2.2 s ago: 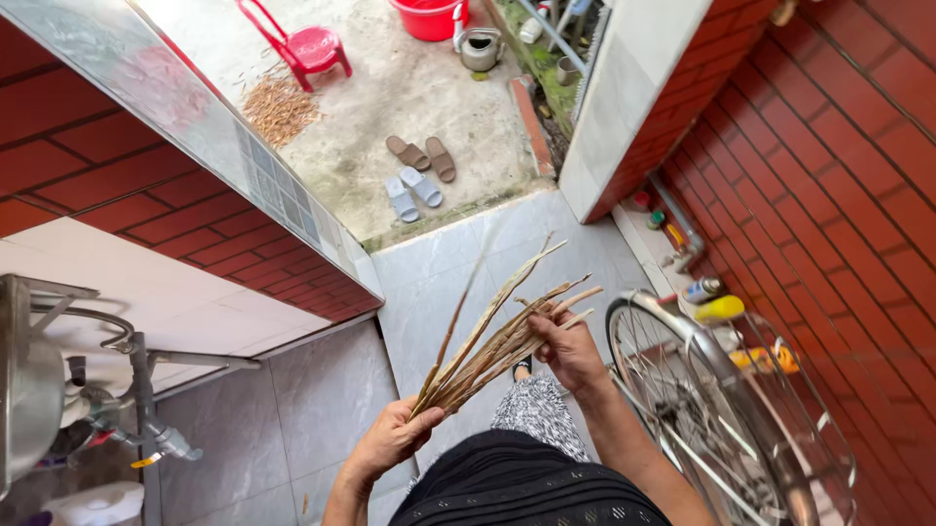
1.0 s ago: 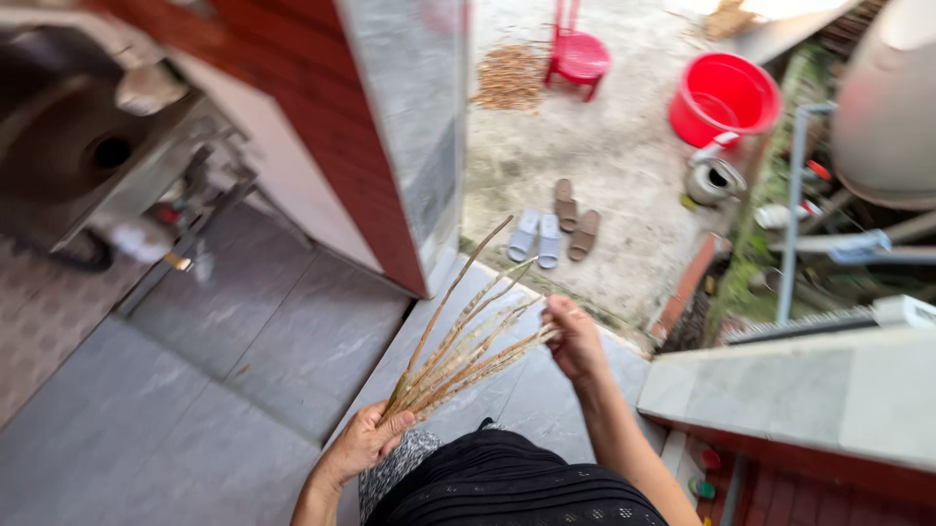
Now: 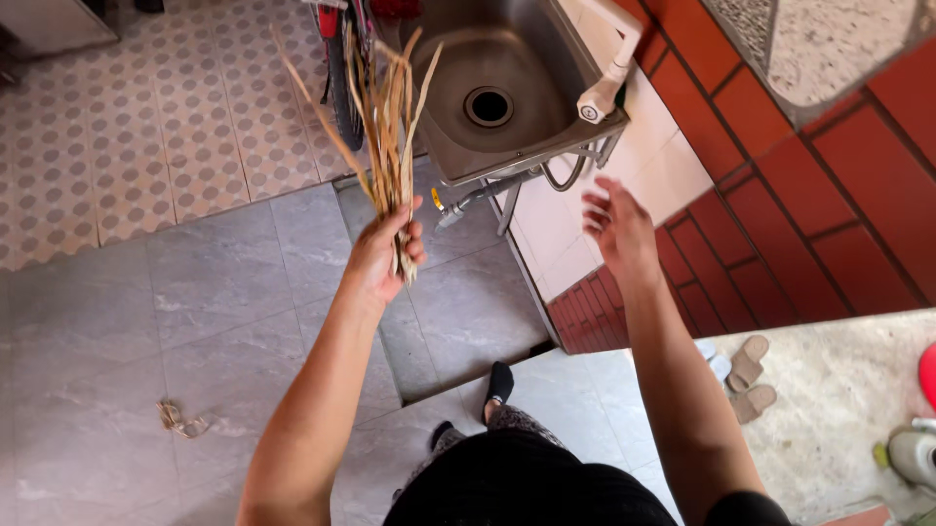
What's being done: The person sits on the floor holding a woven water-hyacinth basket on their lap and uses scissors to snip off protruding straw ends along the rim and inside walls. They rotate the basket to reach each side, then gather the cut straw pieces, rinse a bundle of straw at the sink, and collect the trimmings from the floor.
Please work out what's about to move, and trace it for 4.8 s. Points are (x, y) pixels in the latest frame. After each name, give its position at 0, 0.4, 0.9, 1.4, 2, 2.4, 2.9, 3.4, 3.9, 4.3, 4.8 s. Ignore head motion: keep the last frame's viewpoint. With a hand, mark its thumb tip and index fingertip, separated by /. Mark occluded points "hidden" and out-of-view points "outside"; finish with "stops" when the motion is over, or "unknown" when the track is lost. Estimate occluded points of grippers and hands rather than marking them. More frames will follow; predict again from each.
bundle of dried straw: (389, 153) (435, 99) (480, 57) (486, 36) (502, 124) (480, 136) (462, 139) (460, 130) (439, 156) (416, 175) (331, 174)
white plastic faucet knob: (594, 105) (592, 124) (602, 143) (601, 145) (610, 143) (610, 143) (610, 143) (601, 146) (613, 125) (630, 115) hidden
left hand: (402, 208)/(417, 204) (454, 129)/(463, 130) (502, 63)/(507, 68) (514, 39)/(531, 40) (510, 147)/(514, 163) (479, 167)/(484, 195) (460, 153)/(470, 176) (465, 156)/(480, 171) (447, 176)/(467, 190) (446, 206)/(436, 211) (392, 282)/(344, 238)
right hand: (619, 184)/(598, 182) (619, 104)/(582, 118) (619, 141)/(604, 158) (609, 145)/(607, 163) (526, 140)/(503, 151) (466, 56)/(458, 63) (555, 86)/(566, 79) (601, 127)/(630, 132) (640, 96)/(619, 100) (510, 185)/(493, 195) (371, 198)/(366, 212)

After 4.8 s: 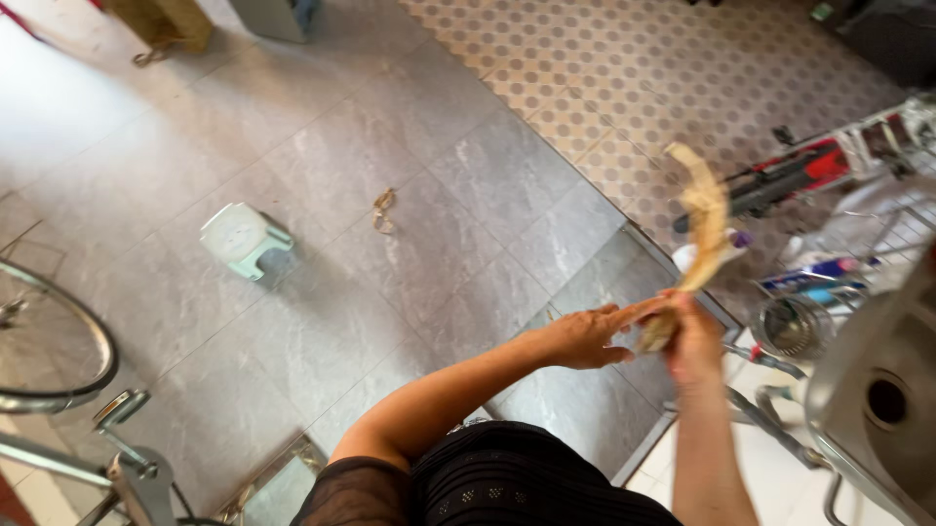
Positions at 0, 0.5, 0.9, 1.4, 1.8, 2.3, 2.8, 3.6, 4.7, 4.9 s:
bundle of dried straw: (699, 256) (625, 288) (585, 306) (533, 37) (474, 84) (417, 128) (190, 103) (117, 54) outside (266, 13)
left hand: (627, 360)/(645, 296) (333, 369)/(332, 365) (348, 397)/(337, 401) (358, 361)/(350, 361) (298, 357)/(296, 362) (285, 199)/(271, 197) (195, 96)/(213, 96) (67, 51)/(93, 55) outside/(26, 7) outside/(12, 30)
right hand: (687, 295)/(666, 292) (637, 361)/(638, 377) (564, 292)/(571, 306) (555, 98)/(541, 112) (491, 207)/(495, 220) (411, 129)/(413, 145) (255, 91)/(271, 102) (137, 42)/(146, 54) outside (256, 19)/(269, 19)

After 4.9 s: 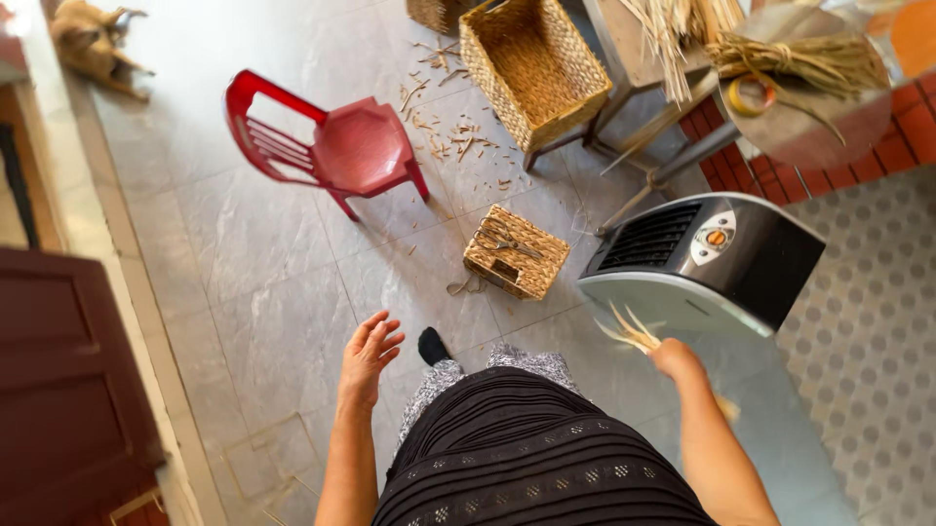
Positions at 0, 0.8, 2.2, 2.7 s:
bundle of dried straw: (651, 346) (604, 355) (537, 304) (589, 230)
left hand: (380, 324)/(385, 313) (366, 289)/(372, 286) (389, 166)/(397, 170) (454, 165)/(454, 161)
right hand: (636, 347)/(650, 352) (591, 354)/(590, 364) (524, 305)/(519, 317) (578, 227)/(576, 237)

